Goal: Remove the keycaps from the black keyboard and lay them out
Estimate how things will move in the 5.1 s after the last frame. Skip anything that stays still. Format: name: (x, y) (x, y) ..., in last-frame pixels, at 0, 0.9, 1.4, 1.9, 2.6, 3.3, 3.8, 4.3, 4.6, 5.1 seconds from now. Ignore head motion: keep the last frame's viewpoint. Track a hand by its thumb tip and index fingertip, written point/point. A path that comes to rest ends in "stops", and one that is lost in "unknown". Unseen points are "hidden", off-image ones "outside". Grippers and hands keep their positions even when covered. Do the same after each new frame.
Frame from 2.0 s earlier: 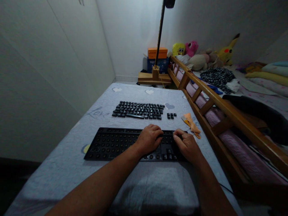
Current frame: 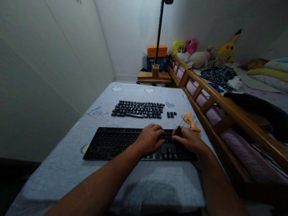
wire keycap puller with black handle: (179, 130) (178, 131) (177, 136) (177, 135) (179, 136) (175, 136) (183, 117) (181, 117) stops
black keycap: (172, 139) (166, 137) (166, 137) (165, 134) (165, 130) (164, 132) (176, 116) stops
left hand: (163, 141)/(165, 134) (166, 140)/(166, 135) (164, 140)/(165, 136) (164, 138)/(164, 135) (164, 134)/(164, 131) (164, 134)/(164, 131) (161, 133)/(164, 128) (161, 134)/(164, 132) stops
right hand: (172, 136)/(173, 137) (169, 135)/(169, 135) (170, 137)/(168, 137) (171, 133)/(168, 136) (174, 131)/(167, 130) (167, 134)/(165, 131) (177, 117)/(177, 116) stops

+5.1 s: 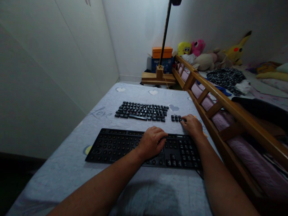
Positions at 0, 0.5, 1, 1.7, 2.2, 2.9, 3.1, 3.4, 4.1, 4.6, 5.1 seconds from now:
wire keycap puller with black handle: (185, 120) (187, 119) (205, 122) (189, 140) (187, 144) (188, 150) (187, 155) (185, 158) (185, 160) (189, 159) (186, 161)
left hand: (165, 139)/(168, 137) (165, 139)/(168, 138) (165, 140)/(168, 138) (164, 140)/(168, 139) (165, 142)/(167, 139) (166, 144)/(168, 140) stops
right hand: (182, 121)/(181, 119) (184, 119)/(183, 119) (207, 115)/(197, 121) (180, 141)/(178, 138) (179, 145)/(177, 144) (180, 150)/(178, 150) (180, 155)/(178, 156) (178, 157)/(176, 158) (179, 159)/(175, 160) (183, 158)/(180, 160) (180, 159)/(176, 161)

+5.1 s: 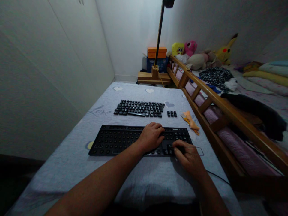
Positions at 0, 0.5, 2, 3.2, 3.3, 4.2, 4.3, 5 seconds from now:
wire keycap puller with black handle: (181, 149) (182, 150) (179, 141) (177, 131) (177, 132) (175, 134) (175, 134) (182, 119)
black keycap: (169, 146) (169, 146) (170, 145) (167, 135) (167, 135) (166, 130) (166, 130) (175, 118)
right hand: (176, 147)/(172, 150) (177, 148)/(173, 149) (173, 143)/(172, 143) (170, 134)/(169, 133) (170, 135)/(169, 133) (170, 132)/(165, 131) (170, 133)/(165, 130) (177, 120)/(175, 118)

